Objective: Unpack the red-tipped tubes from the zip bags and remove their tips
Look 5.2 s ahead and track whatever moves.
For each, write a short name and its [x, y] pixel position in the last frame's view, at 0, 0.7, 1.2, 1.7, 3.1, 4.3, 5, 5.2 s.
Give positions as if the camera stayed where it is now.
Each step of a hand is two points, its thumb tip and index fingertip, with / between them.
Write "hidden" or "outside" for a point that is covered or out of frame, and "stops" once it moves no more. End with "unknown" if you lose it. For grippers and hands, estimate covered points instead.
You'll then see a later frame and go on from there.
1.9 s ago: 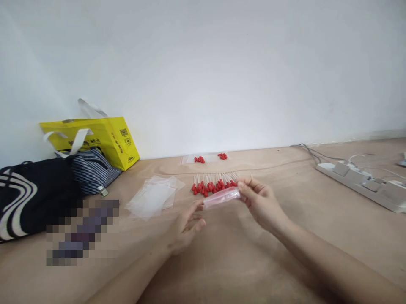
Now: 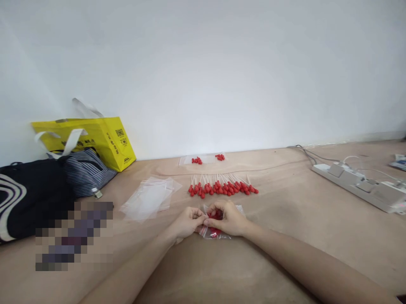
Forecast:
left hand: [214, 216]/[205, 222] [216, 220]/[206, 225] [215, 220]/[205, 225] [213, 220]/[202, 221] [201, 215]/[197, 218] [207, 225]/[211, 223] [203, 222]/[207, 221] [203, 223]/[208, 220]
right hand: [205, 224]/[208, 218] [205, 233]/[210, 221] [211, 223]/[212, 227] [213, 220]/[213, 226] [214, 204]/[222, 216] [229, 234]/[219, 207] stops

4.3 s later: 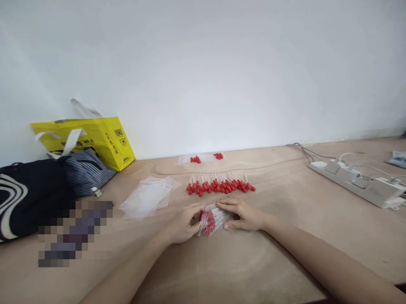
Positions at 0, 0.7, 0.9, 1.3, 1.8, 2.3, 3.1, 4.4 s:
bunch of red-tipped tubes: [206, 217] [203, 218] [202, 217] [201, 218] [198, 217] [191, 218] [169, 214] [186, 188]
left hand: [205, 222]/[208, 220] [200, 219]/[204, 219] [201, 220]/[206, 217] [200, 220]/[202, 221] [191, 220]/[197, 219] [192, 221]/[192, 221] [169, 217]/[164, 225] [190, 215]/[192, 217]

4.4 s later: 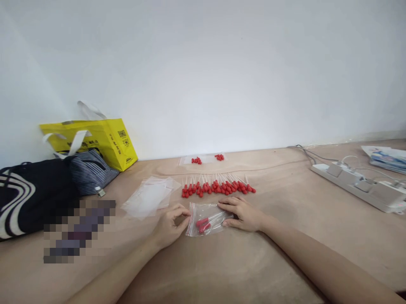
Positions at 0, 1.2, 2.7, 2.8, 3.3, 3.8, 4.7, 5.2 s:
clear zip bag: [209, 219] [204, 219] [204, 217] [204, 217] [196, 211] [180, 207] [142, 195] [142, 195]
bunch of red-tipped tubes: [207, 223] [186, 224] [179, 189] [181, 189] [181, 189] [181, 189] [181, 189] hidden
left hand: [189, 216]/[192, 218] [185, 226]/[190, 225] [179, 188]/[180, 193] [176, 197]/[183, 192] [176, 201]/[181, 202] unknown
right hand: [224, 227]/[216, 207] [221, 221]/[216, 215] [221, 220]/[216, 214] [221, 220]/[216, 214] [221, 219]/[215, 213] [221, 220]/[216, 213] [228, 204]/[227, 207] [227, 207]/[226, 210]

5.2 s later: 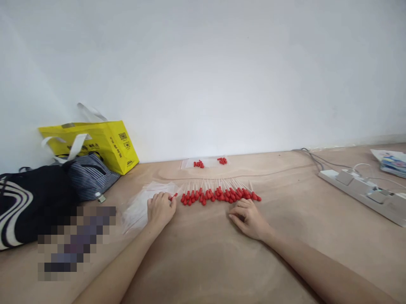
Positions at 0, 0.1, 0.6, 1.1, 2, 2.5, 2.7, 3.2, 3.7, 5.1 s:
red rubber tip: [175, 195] [170, 192] [205, 212] [210, 213] [208, 217] [200, 213] [192, 204] [175, 200] hidden [177, 200]
clear glass tube: [180, 187] [175, 179] [217, 211] [216, 212] [214, 215] [213, 211] [212, 206] [214, 211] [215, 214] [215, 214]
left hand: [173, 197]/[171, 201] [170, 196]/[168, 199] [203, 214]/[202, 215] [210, 216]/[210, 214] [206, 215]/[205, 222] [198, 212]/[199, 216] [190, 207]/[194, 203] [177, 202]/[177, 202] [183, 192]/[181, 195] [209, 220]/[213, 215]
right hand: [231, 216]/[230, 218] [232, 215]/[230, 218] [217, 217]/[214, 205] [215, 214]/[212, 214] [216, 217]/[217, 221] [220, 213]/[218, 215] [223, 213]/[214, 204] [222, 215]/[215, 218] [220, 215]/[214, 215] [215, 219]/[211, 217]

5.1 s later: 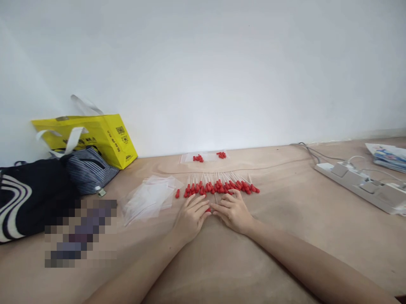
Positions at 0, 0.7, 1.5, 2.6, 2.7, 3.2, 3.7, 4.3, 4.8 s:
red rubber tip: [208, 210] [210, 215] [178, 199] [182, 199] stops
clear glass tube: [215, 210] [216, 213] [221, 197] [220, 204] stops
red rubber tip: hidden hidden hidden [187, 185] [183, 185] [209, 209] [211, 210] [213, 216] [212, 216]
clear glass tube: hidden hidden hidden [192, 177] [190, 176] [221, 209] [219, 210] [219, 215] [218, 216]
left hand: [209, 212]/[212, 207] [208, 216]/[212, 219] [177, 203]/[178, 198] [184, 189]/[184, 184] [179, 190]/[179, 184] [201, 213]/[203, 213] [210, 213]/[214, 205] [208, 216]/[212, 219] [205, 216]/[211, 220]
right hand: [215, 210]/[210, 209] [218, 214]/[215, 218] [228, 203]/[220, 202] [225, 204]/[220, 202] [224, 206]/[221, 205] [221, 210]/[217, 201] [218, 210]/[214, 207] [220, 215]/[216, 218] [221, 215]/[216, 218]

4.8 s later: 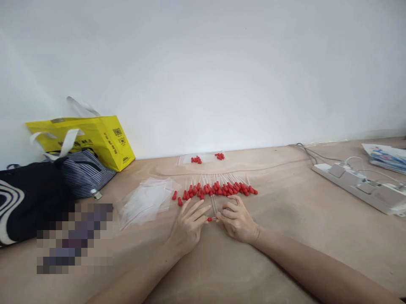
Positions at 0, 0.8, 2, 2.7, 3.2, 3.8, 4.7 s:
red rubber tip: [209, 220] [170, 203] [176, 205] stops
clear glass tube: [215, 220] [218, 199] [209, 209] stops
red rubber tip: hidden hidden [180, 191] [211, 216] [213, 219] [209, 220] [172, 198]
clear glass tube: hidden hidden [182, 181] [218, 216] [219, 220] [215, 220] [218, 201]
left hand: [203, 219]/[209, 223] [173, 204]/[170, 199] [181, 188]/[177, 195] [207, 216]/[207, 218] [210, 219]/[213, 219] [203, 219]/[208, 222] [170, 199]/[169, 198]
right hand: [219, 218]/[214, 221] [227, 207]/[217, 204] [223, 216]/[220, 216] [218, 216]/[211, 213] [220, 217]/[214, 219] [224, 216]/[219, 219] [223, 210]/[218, 210]

